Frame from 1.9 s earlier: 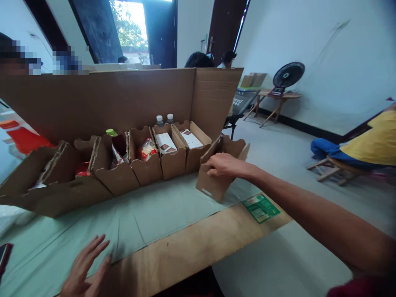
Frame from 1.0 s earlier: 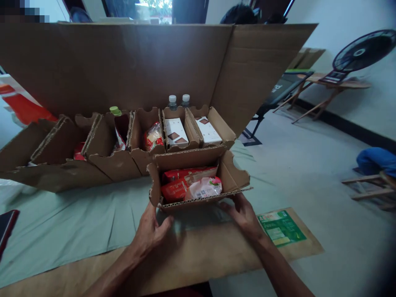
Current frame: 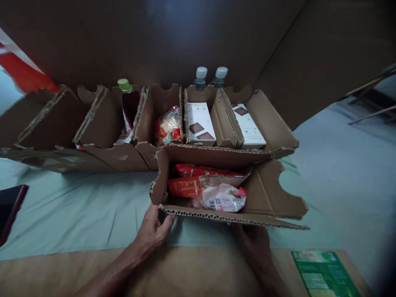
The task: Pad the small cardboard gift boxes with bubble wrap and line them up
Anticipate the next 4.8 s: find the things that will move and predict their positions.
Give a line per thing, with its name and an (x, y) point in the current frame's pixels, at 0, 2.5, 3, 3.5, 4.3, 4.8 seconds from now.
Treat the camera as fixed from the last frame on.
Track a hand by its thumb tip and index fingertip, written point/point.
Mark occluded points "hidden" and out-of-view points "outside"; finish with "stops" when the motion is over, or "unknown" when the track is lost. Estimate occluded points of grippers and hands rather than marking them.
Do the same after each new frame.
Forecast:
cardboard box with red snack packets: (220, 191) (209, 183) stops
bubble wrap sheet: hidden outside (10, 148) outside (131, 281) (170, 242)
left hand: (172, 213)/(171, 211) (28, 225)/(43, 219) (0, 142)/(2, 143) outside (108, 274)/(116, 274) (135, 243)/(142, 239)
right hand: (230, 218)/(231, 219) (131, 236)/(123, 221) unknown

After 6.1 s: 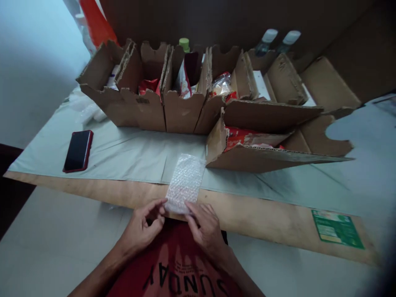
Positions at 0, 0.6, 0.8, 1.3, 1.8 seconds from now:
left hand: (164, 214)/(168, 201) (170, 197)/(172, 184) (172, 206)/(174, 193) (172, 194)/(174, 185) (171, 193)/(174, 186)
right hand: (191, 215)/(184, 202) (194, 210)/(185, 201) (193, 203)/(183, 199) (192, 200)/(185, 195) (193, 196)/(187, 192)

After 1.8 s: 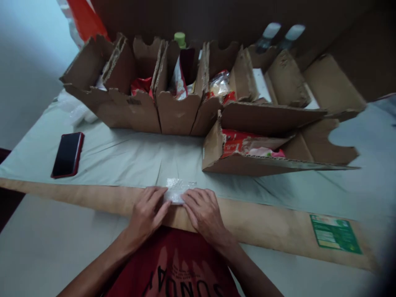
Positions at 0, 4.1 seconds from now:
left hand: (165, 200)/(167, 192) (290, 207)/(308, 192)

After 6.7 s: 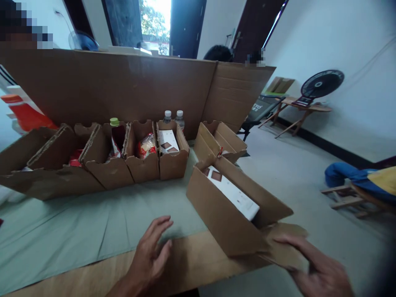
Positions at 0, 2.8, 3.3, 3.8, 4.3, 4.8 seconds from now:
cardboard box with white carton: (238, 206) (204, 172) stops
bubble wrap sheet: hidden outside (93, 252) (142, 244) (144, 241) (136, 242)
left hand: (167, 239)/(174, 222) outside (110, 269)/(116, 256) (115, 257)/(126, 248) (114, 262)/(127, 247) (104, 249)/(109, 245)

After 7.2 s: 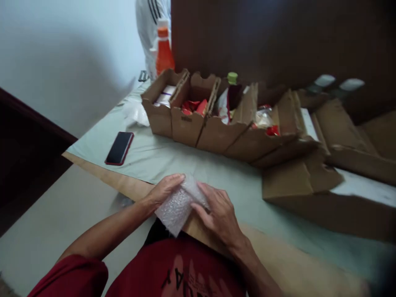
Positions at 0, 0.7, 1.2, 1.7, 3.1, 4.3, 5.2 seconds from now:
bubble wrap sheet: (181, 205) (216, 208) (218, 208) (218, 211) (205, 201) (204, 213) (217, 242)
right hand: (195, 204)/(197, 185) (243, 223)/(256, 211) (266, 228)/(261, 224) (239, 228)/(235, 218) (227, 233)/(220, 218) (214, 231)/(205, 222) (221, 255)/(226, 221)

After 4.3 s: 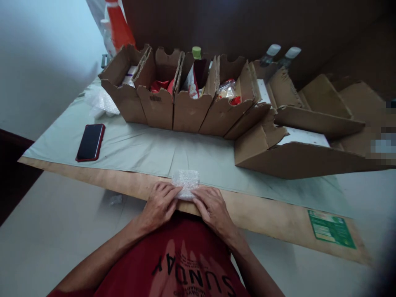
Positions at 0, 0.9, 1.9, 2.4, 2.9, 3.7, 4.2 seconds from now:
cardboard box with white carton: (300, 147) (300, 147) (300, 147) (300, 147) (306, 160) (219, 174) (224, 176)
bubble wrap sheet: (186, 185) (198, 204) (364, 155) (354, 166) (344, 178) (252, 196) (259, 199)
left hand: (175, 197)/(183, 187) (194, 204)/(198, 200) (217, 185)/(213, 182) (224, 183)/(222, 180) (267, 181)/(262, 151) (187, 188)/(180, 175) (200, 188)/(191, 174)
right hand: (196, 198)/(188, 192) (202, 213)/(204, 186) (381, 154)/(384, 154) outside (331, 187)/(330, 188) (252, 214)/(261, 199) (257, 218)/(278, 179)

